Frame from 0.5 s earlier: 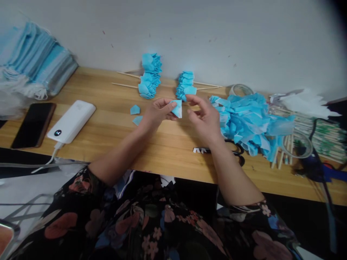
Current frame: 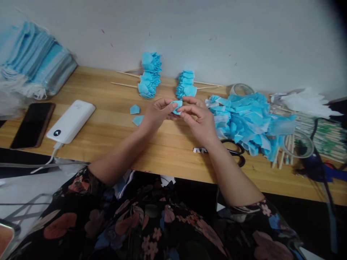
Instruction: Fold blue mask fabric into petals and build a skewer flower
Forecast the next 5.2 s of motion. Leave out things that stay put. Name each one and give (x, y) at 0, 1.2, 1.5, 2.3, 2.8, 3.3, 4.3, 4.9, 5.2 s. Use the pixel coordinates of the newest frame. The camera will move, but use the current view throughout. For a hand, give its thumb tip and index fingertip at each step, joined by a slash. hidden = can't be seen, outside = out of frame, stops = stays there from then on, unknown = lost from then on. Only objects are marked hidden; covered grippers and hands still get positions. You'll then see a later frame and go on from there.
small blue mask fabric petal: (177, 107) (179, 108) (179, 108) (181, 106) (180, 107) (175, 102) (180, 108) (186, 122) (186, 127)
small white tape strip: (205, 151) (205, 151) (205, 151) (205, 151) (205, 151) (205, 151) (203, 151) (209, 126) (194, 118)
left hand: (180, 102)/(174, 107) (186, 112)/(178, 109) (182, 113)/(177, 108) (181, 104)/(174, 111) (181, 112)/(178, 113) (177, 106)/(173, 109) (182, 113)/(178, 113) (184, 126)/(182, 128) (186, 132)/(181, 134)
right hand: (178, 113)/(177, 113) (182, 113)/(182, 108) (182, 112)/(182, 111) (182, 108)/(186, 114) (180, 110)/(184, 115) (223, 99)/(215, 94) (211, 147)/(206, 148) (213, 127)/(206, 127) (196, 120)/(191, 121)

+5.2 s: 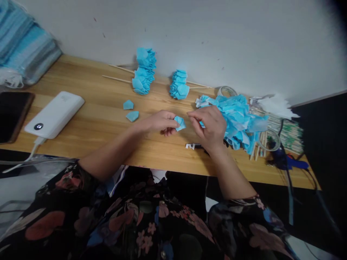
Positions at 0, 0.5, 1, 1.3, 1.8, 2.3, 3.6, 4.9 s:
small blue mask fabric petal: (180, 123) (180, 124) (179, 123) (178, 121) (179, 117) (178, 111) (181, 113) (184, 118)
small white tape strip: (188, 114) (183, 119) (181, 121) (180, 119) (179, 117) hidden hidden hidden
small white tape strip: (190, 146) (190, 146) (190, 146) (190, 146) (190, 146) (190, 146) (198, 129) (188, 120)
left hand: (179, 128)/(174, 129) (181, 130)/(174, 132) (182, 128)/(175, 128) (181, 124)/(175, 125) (178, 119)/(175, 122) (179, 115)/(173, 117) (182, 116)/(179, 117) (182, 119)/(181, 123)
right hand: (190, 116)/(184, 118) (185, 119)/(181, 120) (184, 120)/(179, 121) (185, 120)/(179, 121) (196, 116)/(183, 110) (200, 144)/(194, 143) (204, 131)/(199, 132) (193, 123)/(188, 124)

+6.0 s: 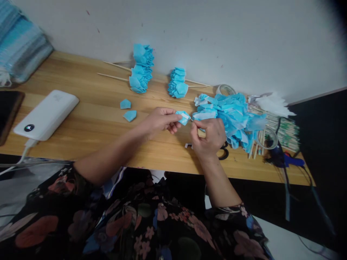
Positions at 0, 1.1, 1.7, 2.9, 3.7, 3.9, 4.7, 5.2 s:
right hand: (195, 122)/(193, 126) (189, 124)/(186, 126) (191, 124)/(185, 124) (197, 121)/(195, 124) (191, 123)/(188, 127) (190, 123)/(187, 127) (199, 120)/(197, 110) (188, 123)/(189, 110)

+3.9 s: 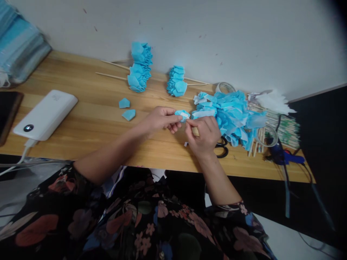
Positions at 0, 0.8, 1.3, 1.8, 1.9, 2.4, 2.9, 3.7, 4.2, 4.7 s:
right hand: (189, 121)/(187, 125) (198, 118)/(196, 108) (187, 121)/(188, 109) (193, 119)/(191, 115) (188, 122)/(187, 122) (191, 121)/(188, 123) (194, 119)/(192, 124) (189, 120)/(188, 128) (188, 119)/(186, 126) (182, 120)/(184, 111)

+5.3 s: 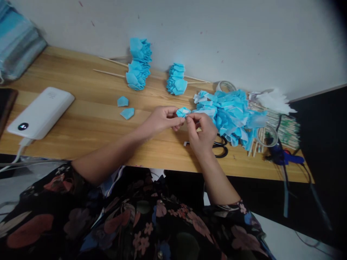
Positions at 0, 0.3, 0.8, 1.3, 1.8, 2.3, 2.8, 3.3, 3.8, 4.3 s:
small blue mask fabric petal: (183, 113) (183, 113) (181, 114) (182, 115) (182, 114) (181, 114) (180, 106) (182, 109) (178, 117) (177, 114)
left hand: (185, 121)/(182, 121) (183, 119)/(179, 122) (181, 118)/(179, 121) (182, 119)/(180, 124) (184, 118)/(181, 122) (182, 117)/(178, 121) (180, 113)/(176, 116) (181, 115)/(172, 118) (179, 110)/(175, 113) (176, 106)/(173, 111)
right hand: (189, 118)/(185, 120) (194, 116)/(191, 119) (192, 120)/(186, 119) (191, 121)/(185, 119) (188, 120)/(184, 121) (197, 115)/(189, 103) (181, 108)/(179, 92) (189, 104)/(183, 94) (179, 112)/(177, 98) (178, 113)/(176, 101)

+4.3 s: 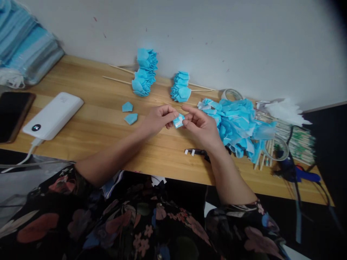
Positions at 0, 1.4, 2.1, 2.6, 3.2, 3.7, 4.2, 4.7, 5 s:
small blue mask fabric petal: (179, 121) (183, 117) (181, 117) (181, 117) (181, 119) (181, 117) (182, 115) (180, 114) (167, 95)
left hand: (179, 114)/(175, 118) (181, 116)/(176, 121) (178, 114)/(173, 120) (177, 111)/(174, 120) (181, 123)/(175, 126) (180, 122)/(174, 124) (180, 118)/(175, 123) (176, 113)/(173, 119) (164, 98)/(160, 100)
right hand: (180, 121)/(179, 108) (184, 117)/(182, 106) (185, 115)/(181, 107) (183, 117)/(182, 107) (183, 117)/(182, 108) (187, 114)/(183, 107) (182, 121)/(180, 107) (186, 116)/(181, 107) (189, 112)/(187, 105)

